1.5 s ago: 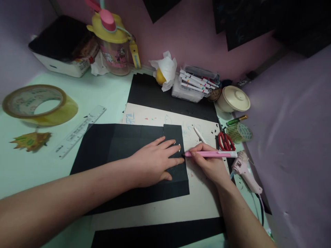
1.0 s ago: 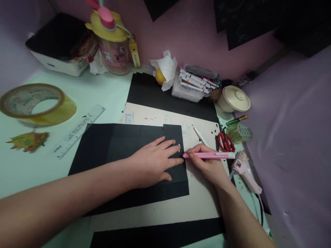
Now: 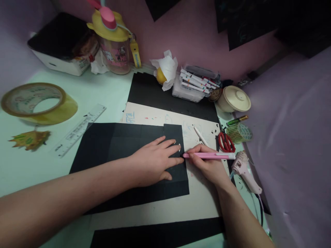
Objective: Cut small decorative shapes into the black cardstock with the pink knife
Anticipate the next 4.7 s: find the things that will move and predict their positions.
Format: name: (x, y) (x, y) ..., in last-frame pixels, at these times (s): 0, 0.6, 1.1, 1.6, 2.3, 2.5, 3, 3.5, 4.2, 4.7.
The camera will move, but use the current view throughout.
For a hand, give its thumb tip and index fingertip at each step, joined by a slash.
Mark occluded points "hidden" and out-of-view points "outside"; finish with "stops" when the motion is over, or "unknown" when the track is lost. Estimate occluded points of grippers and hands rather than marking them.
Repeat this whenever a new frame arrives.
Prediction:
pink craft knife: (209, 156) (210, 152) (210, 154) (209, 155) (213, 152) (219, 152) (214, 157) (211, 163) (210, 163) (202, 171)
right hand: (190, 153)/(188, 155) (191, 150)/(191, 154) (191, 151)/(190, 155) (190, 153)/(188, 155) (194, 148)/(194, 154) (200, 145)/(201, 154) (196, 151)/(194, 149) (193, 152)/(192, 155) (191, 152)/(191, 155) (188, 156)/(187, 158)

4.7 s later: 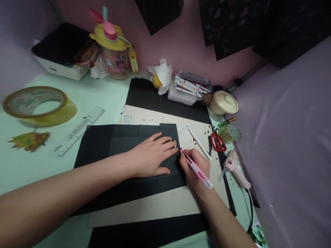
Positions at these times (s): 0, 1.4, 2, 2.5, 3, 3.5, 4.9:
pink craft knife: (195, 168) (197, 171) (196, 169) (193, 173) (194, 175) (194, 172) (202, 163)

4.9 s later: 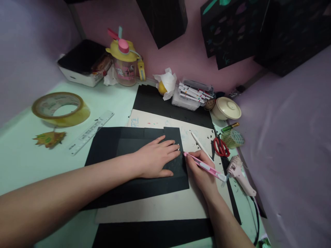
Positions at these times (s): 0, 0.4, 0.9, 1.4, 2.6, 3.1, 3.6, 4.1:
pink craft knife: (204, 166) (204, 166) (205, 165) (204, 165) (208, 152) (205, 155) (205, 154) (205, 151)
right hand: (188, 155)/(188, 159) (187, 156)/(188, 158) (188, 154)/(188, 157) (188, 155)/(188, 159) (192, 152)/(188, 152) (189, 154)/(186, 155) (191, 155)/(186, 155) (190, 150)/(187, 151)

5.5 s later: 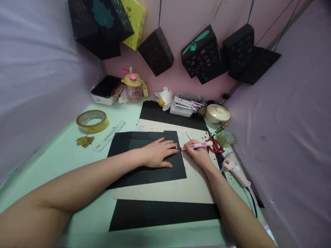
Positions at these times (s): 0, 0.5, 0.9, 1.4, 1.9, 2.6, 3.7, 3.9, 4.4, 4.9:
pink craft knife: (197, 145) (197, 146) (197, 146) (197, 147) (198, 146) (197, 147) (198, 149) (198, 149) (197, 148) (190, 156)
right hand: (186, 145)/(186, 149) (185, 145)/(186, 150) (185, 145)/(186, 150) (185, 145)/(186, 151) (186, 145)/(187, 150) (186, 147)/(185, 150) (186, 147)/(185, 149) (187, 146)/(185, 149) (187, 145)/(185, 142) (181, 151)/(177, 144)

